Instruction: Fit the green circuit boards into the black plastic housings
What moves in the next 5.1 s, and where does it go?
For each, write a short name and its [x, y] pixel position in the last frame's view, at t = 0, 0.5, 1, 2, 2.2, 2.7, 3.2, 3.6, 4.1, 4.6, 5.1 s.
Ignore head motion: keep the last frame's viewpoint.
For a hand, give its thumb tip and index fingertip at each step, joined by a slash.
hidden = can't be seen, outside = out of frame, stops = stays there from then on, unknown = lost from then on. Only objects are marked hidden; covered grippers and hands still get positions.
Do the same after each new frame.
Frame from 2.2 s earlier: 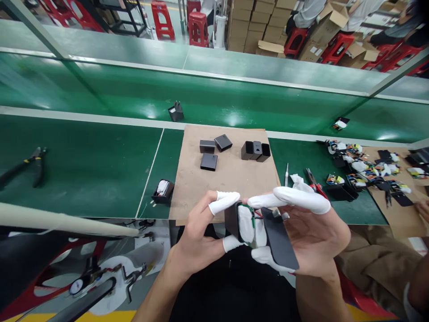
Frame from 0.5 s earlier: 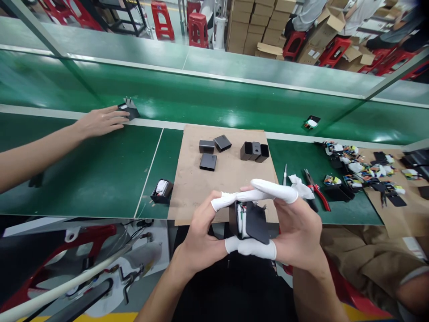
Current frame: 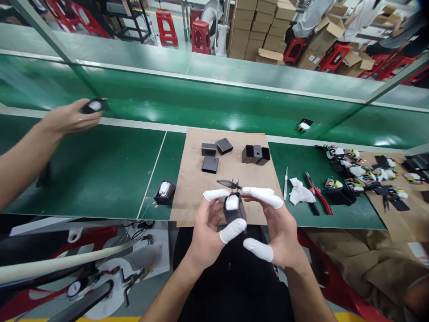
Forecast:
black plastic housing: [234, 213] [230, 203] [224, 202] [229, 206] [225, 212] [220, 212] [209, 215] [205, 206] [188, 198] [179, 199] [177, 202]
green circuit board with wired plug cover: [232, 202] hidden hidden [226, 203] [226, 209] [230, 212] [221, 214] [213, 204] [198, 196] [194, 191] [190, 192]
green circuit board with wired plug cover: [304, 126] [304, 126] [304, 126] [304, 126] [304, 126] [304, 126] [304, 126] [304, 126] [304, 126] [304, 126] [198, 103]
left hand: [244, 223]/[228, 196] [214, 194]/[228, 191] [205, 198]/[222, 190] [229, 209]/[219, 194] [235, 217]/[228, 191] [217, 217]/[226, 202] [200, 218]/[205, 210] [203, 211]/[207, 200] [193, 205]/[195, 194] [194, 194]/[199, 190] [193, 196]/[197, 189]
right hand: [244, 238]/[254, 193] [243, 201]/[237, 192] [230, 219]/[234, 192] [222, 222]/[231, 191] [225, 230]/[224, 198] [225, 229]/[231, 197] [218, 225]/[219, 197] [211, 219]/[210, 187] [203, 208]/[203, 187] [212, 143]/[214, 138] [201, 114]/[204, 110]

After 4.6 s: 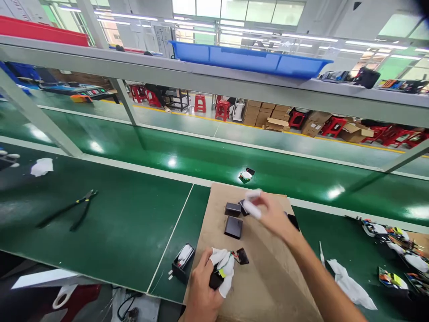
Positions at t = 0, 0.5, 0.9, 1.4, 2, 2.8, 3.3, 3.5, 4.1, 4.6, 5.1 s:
black plastic housing: [215, 280] [211, 282] [218, 277] [239, 279] [244, 277] [244, 277] [244, 277] [244, 277] [244, 277] [246, 282] [265, 312]
green circuit board with wired plug cover: [225, 265] [219, 266] [214, 261] [228, 260] [216, 244] [233, 244] stops
green circuit board with wired plug cover: [246, 176] [235, 171] [255, 210] [272, 246] [272, 241] [256, 287] [263, 294] [264, 293] [269, 286] [272, 275] [267, 278]
left hand: [223, 269]/[230, 263] [221, 271]/[226, 260] [219, 262]/[219, 255] [235, 261]/[231, 250] [224, 246]/[221, 245] [281, 311]/[256, 275] [266, 317]/[262, 295] [268, 317]/[275, 312] [242, 291]/[233, 266] [250, 296]/[244, 262] outside/[257, 293]
right hand: [243, 207]/[244, 200] [229, 172]/[232, 168] [250, 208]/[249, 202] [272, 258]/[284, 251] [275, 255]/[281, 239] outside/[288, 298] [275, 292]/[267, 279] [277, 284]/[265, 279] [280, 300]/[280, 265] [269, 283]/[272, 267] [276, 289]/[269, 265]

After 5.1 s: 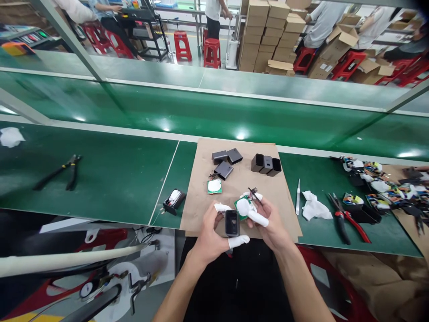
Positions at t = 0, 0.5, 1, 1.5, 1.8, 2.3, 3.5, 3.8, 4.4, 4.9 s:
black plastic housing: [232, 224] [236, 235] [243, 242] [241, 245] [240, 246] [239, 246] [236, 243] [238, 230] [249, 224] [247, 223]
green circuit board with wired plug cover: [245, 207] [271, 227] [265, 254] [255, 249] [254, 249] [250, 246] [232, 220] [233, 209] hidden hidden
left hand: [248, 241]/[231, 216] [249, 248]/[235, 218] [243, 244]/[244, 218] [242, 245]/[245, 216] [244, 246]/[245, 217] [238, 244]/[245, 217] [222, 226]/[235, 215] [226, 217]/[233, 211] [234, 217]/[247, 218] [245, 230]/[238, 216]
right hand: [246, 210]/[245, 197] [280, 247]/[280, 209] [270, 295]/[277, 235] [255, 276]/[267, 236] [255, 276]/[265, 235] [251, 270]/[260, 232] [246, 261]/[255, 226] [244, 249]/[249, 213] [251, 211]/[244, 203] [252, 214]/[249, 204]

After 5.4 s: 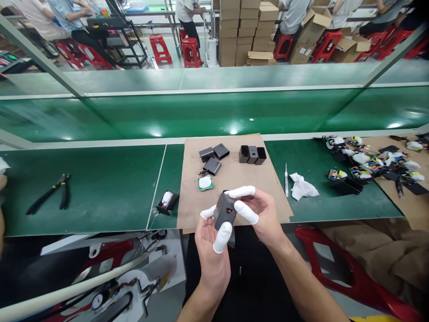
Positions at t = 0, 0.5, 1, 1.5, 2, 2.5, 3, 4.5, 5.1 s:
black plastic housing: [225, 212] [223, 201] [229, 201] [240, 188] [235, 192] [234, 191] [234, 194] [238, 183] [236, 188]
green circuit board with wired plug cover: hidden [216, 196] hidden hidden hidden [234, 189] hidden hidden hidden
left hand: [227, 222]/[217, 209] [228, 211]/[218, 200] [226, 212]/[218, 204] [219, 207]/[215, 204] stops
right hand: [233, 204]/[232, 199] [230, 209]/[232, 190] [235, 206]/[228, 198] [242, 197]/[238, 190] [238, 201]/[234, 194] [238, 201]/[236, 193] [241, 194]/[242, 185] [243, 196]/[241, 187] [243, 201]/[239, 192]

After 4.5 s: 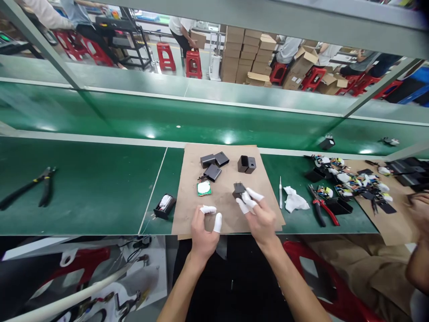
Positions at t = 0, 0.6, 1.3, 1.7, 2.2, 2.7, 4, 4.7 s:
black plastic housing: [239, 191] [237, 196] [241, 200] [242, 201] [256, 209] [256, 203] [238, 204] [235, 201]
left hand: [218, 213]/[216, 213] [218, 213]/[217, 213] [218, 213]/[217, 214] [218, 214]/[218, 215] [218, 213]/[217, 214] [219, 213]/[218, 214] [240, 208]/[239, 205] [238, 206]/[233, 200]
right hand: [243, 204]/[242, 195] [242, 209]/[239, 200] [246, 213]/[245, 203] [244, 215]/[243, 206] [266, 210]/[254, 202] [258, 213]/[259, 207] [274, 207]/[274, 198] [275, 208]/[271, 203]

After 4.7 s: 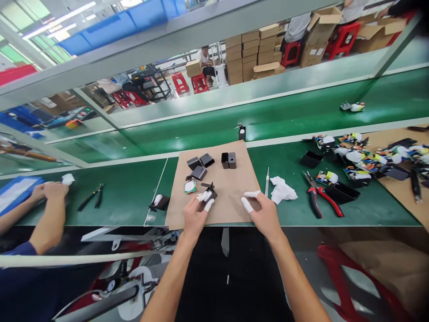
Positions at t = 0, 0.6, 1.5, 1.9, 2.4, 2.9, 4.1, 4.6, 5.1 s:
black plastic housing: [210, 195] [204, 200] [183, 199] [179, 195] [177, 188] [167, 185] [165, 136] [146, 141] [146, 141]
green circuit board with wired plug cover: hidden hidden [184, 198] hidden hidden hidden [164, 134] [145, 139] [145, 139]
black plastic housing: [199, 173] [199, 173] [199, 173] [199, 173] [199, 173] [199, 173] [199, 173] [202, 174] [177, 232]
left hand: [212, 199]/[210, 195] [195, 206]/[190, 205] [193, 203]/[192, 202] [194, 203]/[193, 203] [194, 202]/[193, 203] [195, 203]/[193, 203] [194, 207]/[192, 206] [188, 205]/[188, 204] [178, 230]/[169, 219]
right hand: [246, 199]/[246, 196] [219, 205]/[216, 194] [219, 204]/[221, 194] [217, 203]/[217, 195] [228, 192]/[230, 190] [227, 193]/[233, 189] [190, 137]/[193, 135] [194, 176]/[200, 170] [179, 191]/[190, 186]

